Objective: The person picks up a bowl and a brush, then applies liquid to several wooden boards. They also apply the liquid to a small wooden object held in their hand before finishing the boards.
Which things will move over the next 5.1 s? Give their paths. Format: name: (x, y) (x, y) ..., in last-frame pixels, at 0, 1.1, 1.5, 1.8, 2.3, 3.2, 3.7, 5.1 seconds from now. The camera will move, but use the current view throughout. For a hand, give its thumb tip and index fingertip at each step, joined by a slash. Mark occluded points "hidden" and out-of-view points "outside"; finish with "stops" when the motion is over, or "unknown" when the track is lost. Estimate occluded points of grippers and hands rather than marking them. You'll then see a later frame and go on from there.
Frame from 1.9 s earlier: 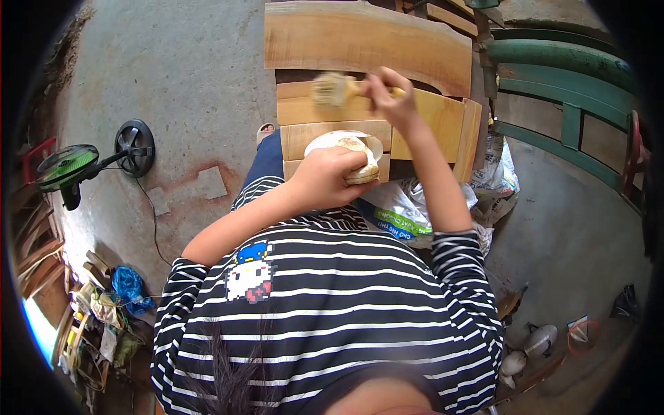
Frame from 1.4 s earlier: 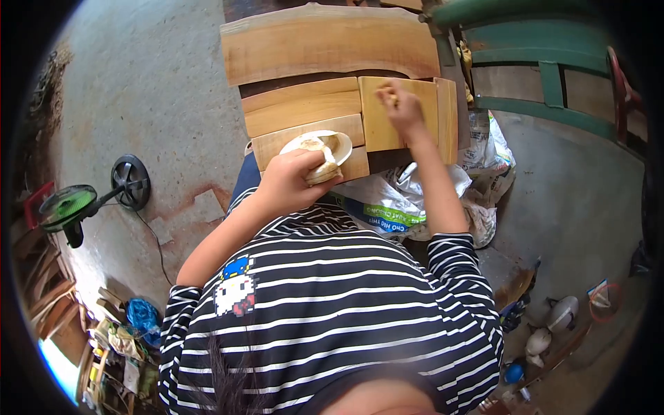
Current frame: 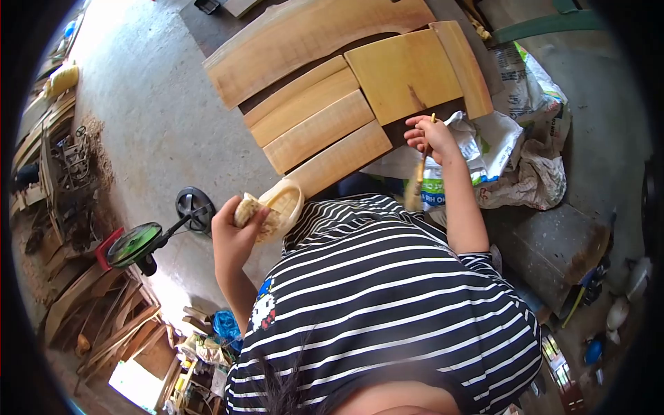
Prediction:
wooden-handled paintbrush: (420, 169) (387, 188) (387, 189) (410, 181) (422, 176) (405, 182) (403, 180) (392, 162)
white plastic bowl with handle: (276, 211) (248, 216) (249, 209) (246, 200) (252, 152) (248, 169) (248, 167) (249, 205)
left hand: (266, 209)/(253, 215) (295, 190)/(272, 189) (291, 198)/(273, 192) (287, 190)/(268, 185) (248, 143)/(243, 154) (233, 160)/(231, 165) (234, 156)/(231, 162) (280, 185)/(263, 174)
right hand: (417, 127)/(410, 124) (357, 162)/(357, 169) (358, 172)/(354, 173) (387, 149)/(381, 153) (414, 142)/(404, 138) (396, 146)/(391, 140) (390, 149)/(384, 146) (373, 151)/(388, 138)

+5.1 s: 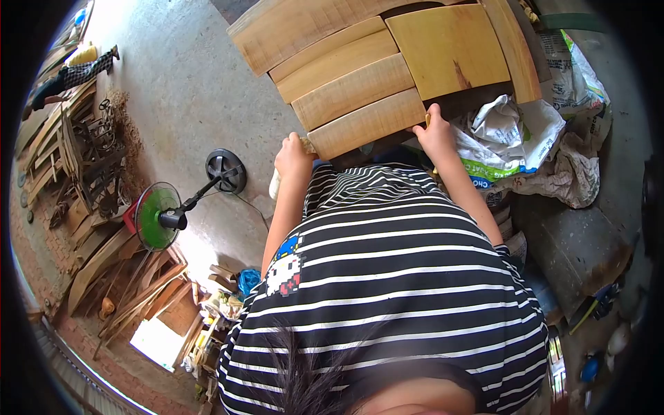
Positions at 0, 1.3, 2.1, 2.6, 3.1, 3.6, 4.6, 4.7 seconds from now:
wooden-handled paintbrush: (432, 140) (388, 156) (541, 75) (549, 59) (498, 49) (440, 41) (340, 99) (334, 98)
white plastic bowl with handle: (280, 174) (348, 125) (364, 112) (369, 105) (371, 105) (368, 104) (340, 163) (320, 172)
short pale wooden plank: (367, 124) (386, 116) stops
left hand: (314, 154)/(296, 143) (349, 168)/(321, 154) (364, 140)/(338, 127) (368, 136)/(337, 129) (368, 138)/(338, 133) (370, 137)/(337, 133) (344, 192)/(321, 172) (331, 206)/(311, 184)
right hand: (412, 126)/(429, 114) (433, 168)/(424, 153) (572, 66)/(557, 70) (570, 49)/(557, 54) (537, 41)/(521, 49) (477, 17)/(462, 30) (350, 58)/(353, 78) (357, 68)/(355, 87)

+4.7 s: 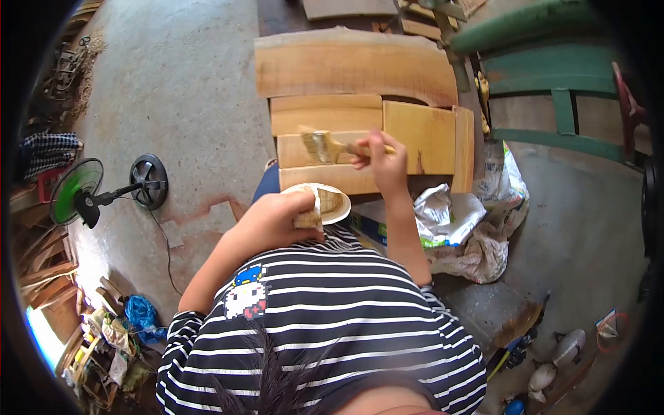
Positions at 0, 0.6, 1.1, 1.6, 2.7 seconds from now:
wooden-handled paintbrush: (340, 147) (289, 222) (190, 179) (133, 147) outside
white plastic bowl with handle: (321, 204) (253, 214) (154, 187) (118, 153) outside
left hand: (321, 237)/(307, 213) (268, 262)/(253, 237) (171, 219)/(161, 202) (123, 184)/(118, 169) outside
right hand: (374, 132)/(360, 145) (293, 212)/(292, 220) (191, 168)/(200, 171) (129, 142)/(138, 150) outside

